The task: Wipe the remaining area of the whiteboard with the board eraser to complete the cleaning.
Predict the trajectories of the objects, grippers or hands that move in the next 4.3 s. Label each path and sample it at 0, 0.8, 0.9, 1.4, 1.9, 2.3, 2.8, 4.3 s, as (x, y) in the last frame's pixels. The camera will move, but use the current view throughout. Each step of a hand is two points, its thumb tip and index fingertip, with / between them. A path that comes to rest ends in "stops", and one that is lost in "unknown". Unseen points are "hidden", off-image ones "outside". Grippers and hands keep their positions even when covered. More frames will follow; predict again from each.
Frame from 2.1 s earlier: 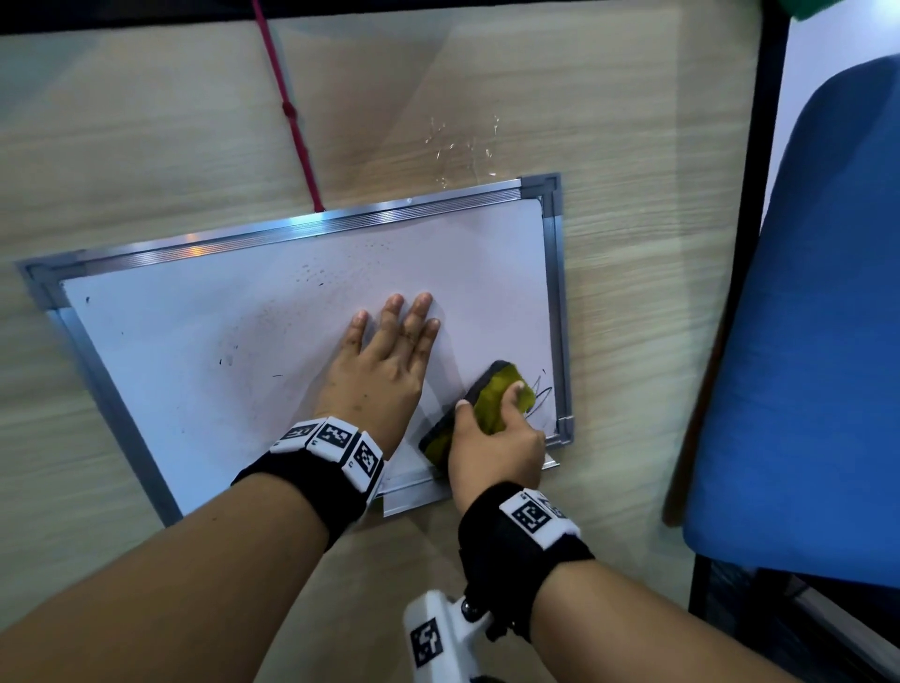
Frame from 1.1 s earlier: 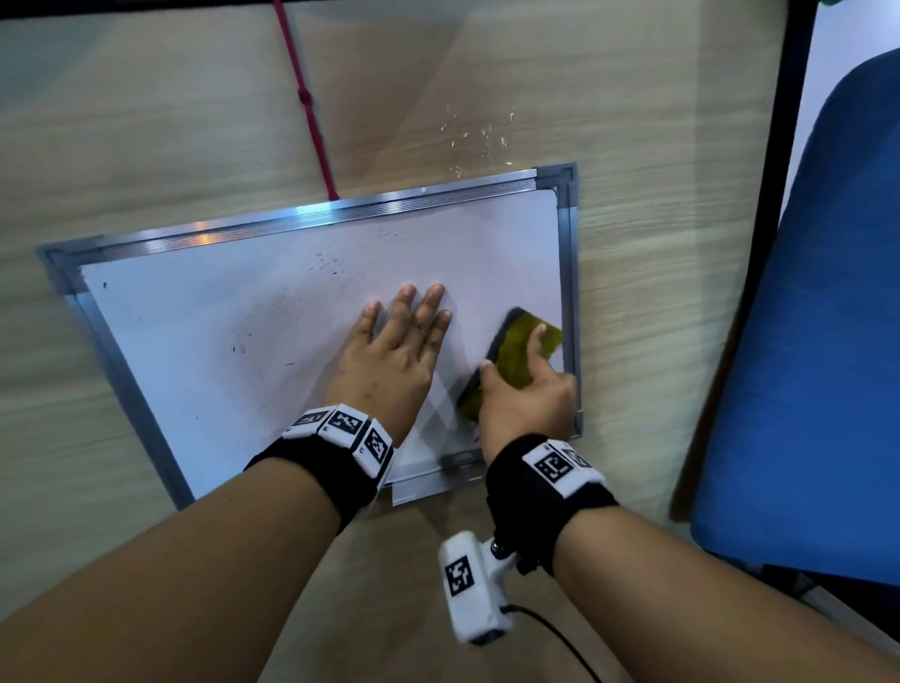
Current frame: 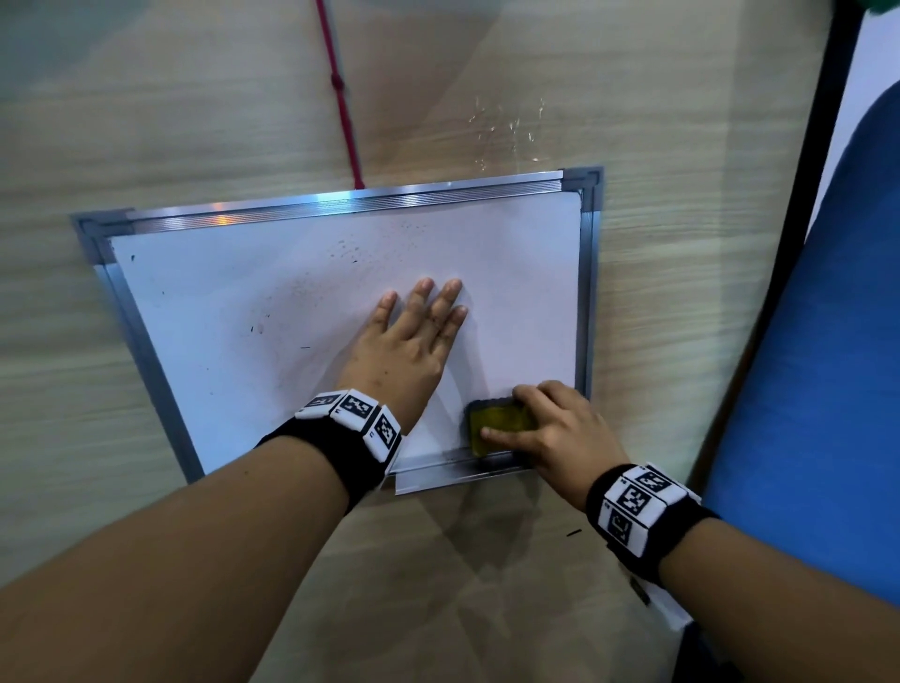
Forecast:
yellow board eraser: (512, 427) (507, 361) (499, 368) (506, 324) (505, 260) (449, 346) (424, 361) (381, 384)
left hand: (423, 370)/(458, 294) (432, 370)/(462, 297) (433, 368)/(462, 294) (435, 379)/(460, 293) (323, 299)/(341, 203) (326, 328)/(350, 205) (327, 326)/(350, 202) (303, 280)/(354, 202)
right hand: (510, 444)/(481, 429) (522, 381)/(503, 366) (513, 388)/(494, 372) (522, 355)/(508, 334) (519, 293)/(505, 246) (474, 356)/(442, 334) (447, 369)/(414, 349) (397, 395)/(385, 392)

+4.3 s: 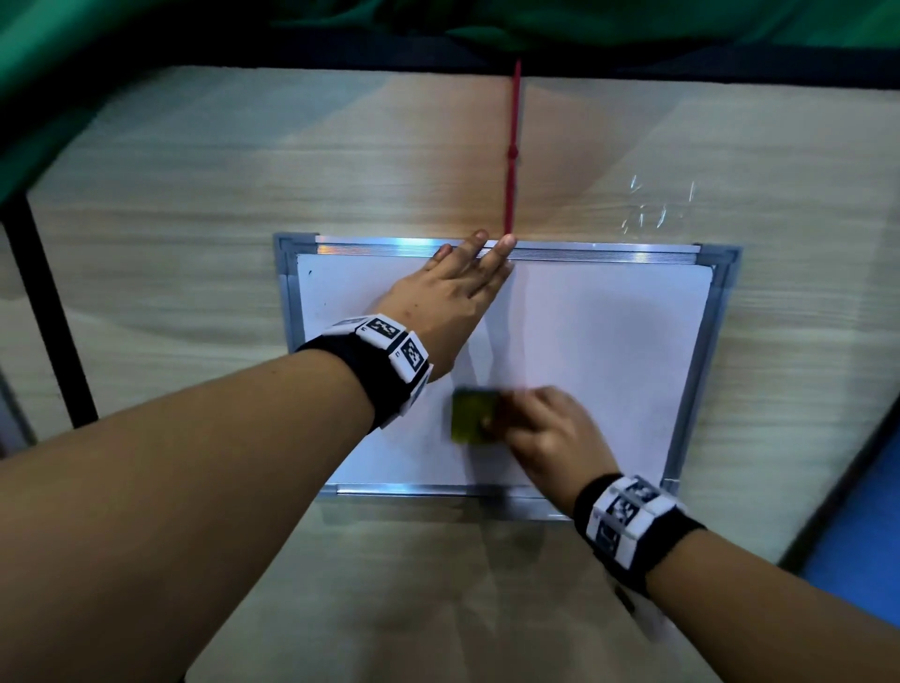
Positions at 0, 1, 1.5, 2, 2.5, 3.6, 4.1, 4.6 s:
yellow board eraser: (494, 417) (442, 462) (419, 384) (392, 410) (374, 441) (589, 359) (664, 377) (597, 452)
left hand: (450, 316)/(507, 255) (368, 374)/(387, 253) (371, 367)/(391, 256) (339, 301)/(396, 252) (332, 298)/(397, 252) (341, 309)/(391, 260) (333, 314)/(388, 264) (328, 317)/(384, 264)
right hand: (507, 430)/(497, 426) (453, 467)/(436, 460) (438, 392)/(415, 376) (414, 420)/(402, 420) (388, 447)/(377, 436) (577, 389)/(588, 352) (629, 409)/(648, 368) (613, 473)/(599, 447)

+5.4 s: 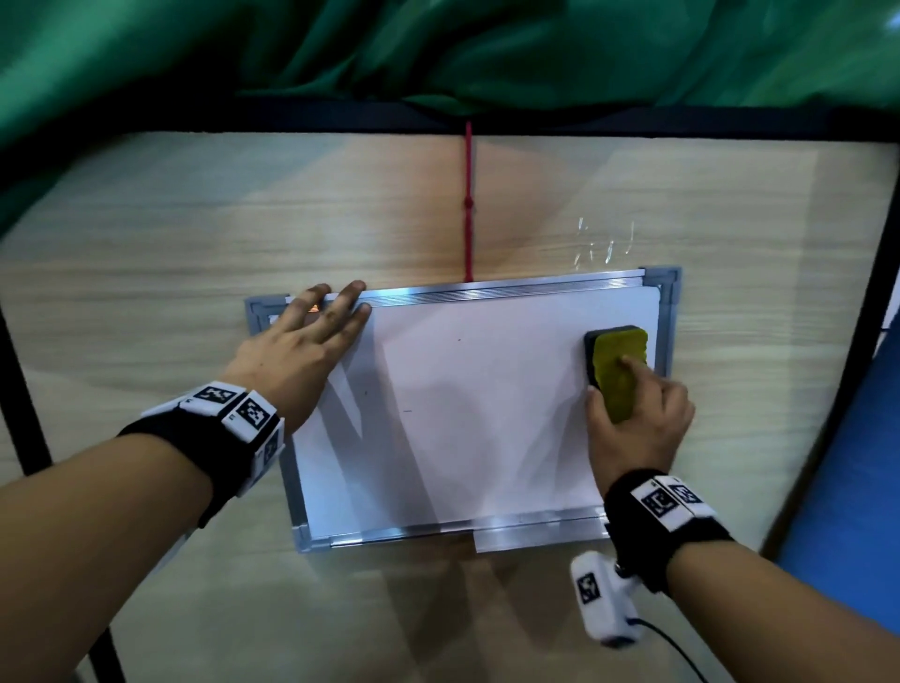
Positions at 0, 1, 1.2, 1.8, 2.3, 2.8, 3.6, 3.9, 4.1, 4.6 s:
yellow board eraser: (620, 370) (405, 346) (371, 399) (331, 355) (414, 498) (480, 421) (539, 467) (534, 480) (538, 491) (494, 530)
left hand: (299, 364)/(360, 304) (277, 401)/(304, 285) (273, 400)/(304, 288) (267, 392)/(306, 291) (273, 401)/(307, 286) (272, 408)/(306, 292) (260, 410)/(304, 296) (281, 392)/(324, 310) (365, 478)/(398, 385) (435, 549)/(437, 476)
right hand: (596, 389)/(625, 359) (405, 380)/(399, 340) (396, 415)/(365, 388) (344, 379)/(321, 344) (424, 510)/(398, 502) (506, 437)/(477, 418) (563, 496)/(527, 464) (552, 513)/(522, 478) (552, 514)/(528, 485) (519, 555)/(492, 521)

